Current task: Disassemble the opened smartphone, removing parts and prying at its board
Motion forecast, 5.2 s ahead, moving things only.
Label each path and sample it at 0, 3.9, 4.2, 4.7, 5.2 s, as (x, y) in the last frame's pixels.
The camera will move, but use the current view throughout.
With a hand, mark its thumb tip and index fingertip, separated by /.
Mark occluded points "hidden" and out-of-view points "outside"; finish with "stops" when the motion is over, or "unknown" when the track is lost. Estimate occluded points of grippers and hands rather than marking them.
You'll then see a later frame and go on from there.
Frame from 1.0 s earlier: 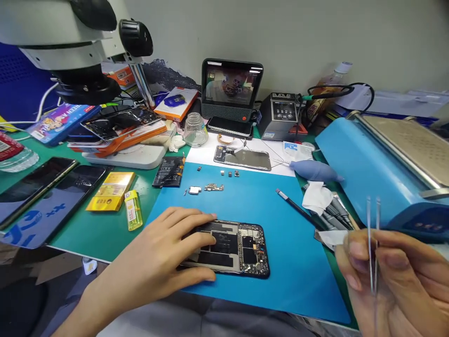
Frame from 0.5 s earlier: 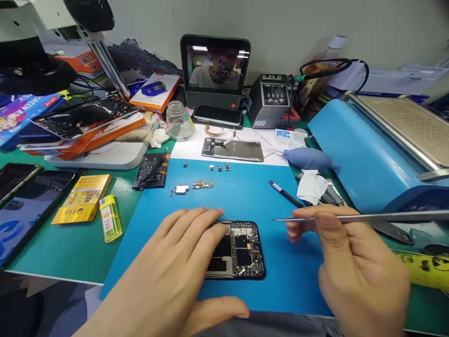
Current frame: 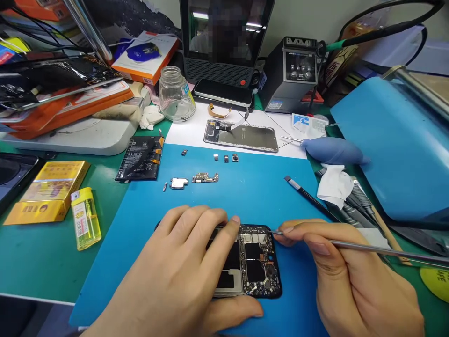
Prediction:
opened black smartphone: (219, 260) (215, 257) (212, 258) (209, 264) (210, 265)
metal tweezers: (365, 248) (303, 193) (318, 201) outside (342, 208)
left hand: (270, 294)/(240, 222) (256, 300)/(236, 226) (256, 291)/(242, 227) (260, 296)/(245, 229) (258, 290)/(248, 231)
right hand: (309, 231)/(287, 233) (279, 189)/(275, 212) (302, 194)/(290, 216) (338, 256)/(312, 258) (324, 204)/(299, 226)

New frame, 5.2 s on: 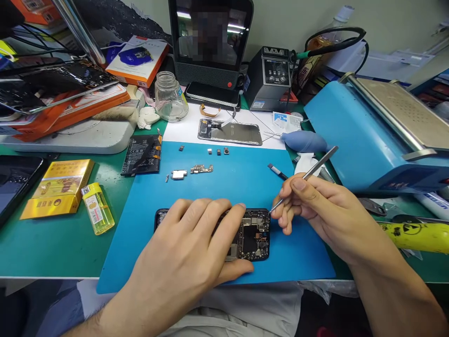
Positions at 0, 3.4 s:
opened black smartphone: (212, 234) (233, 272)
metal tweezers: (304, 179) (332, 281)
left hand: (250, 246)/(240, 205) (240, 281)/(284, 298)
right hand: (291, 176)/(278, 198) (402, 274)/(329, 239)

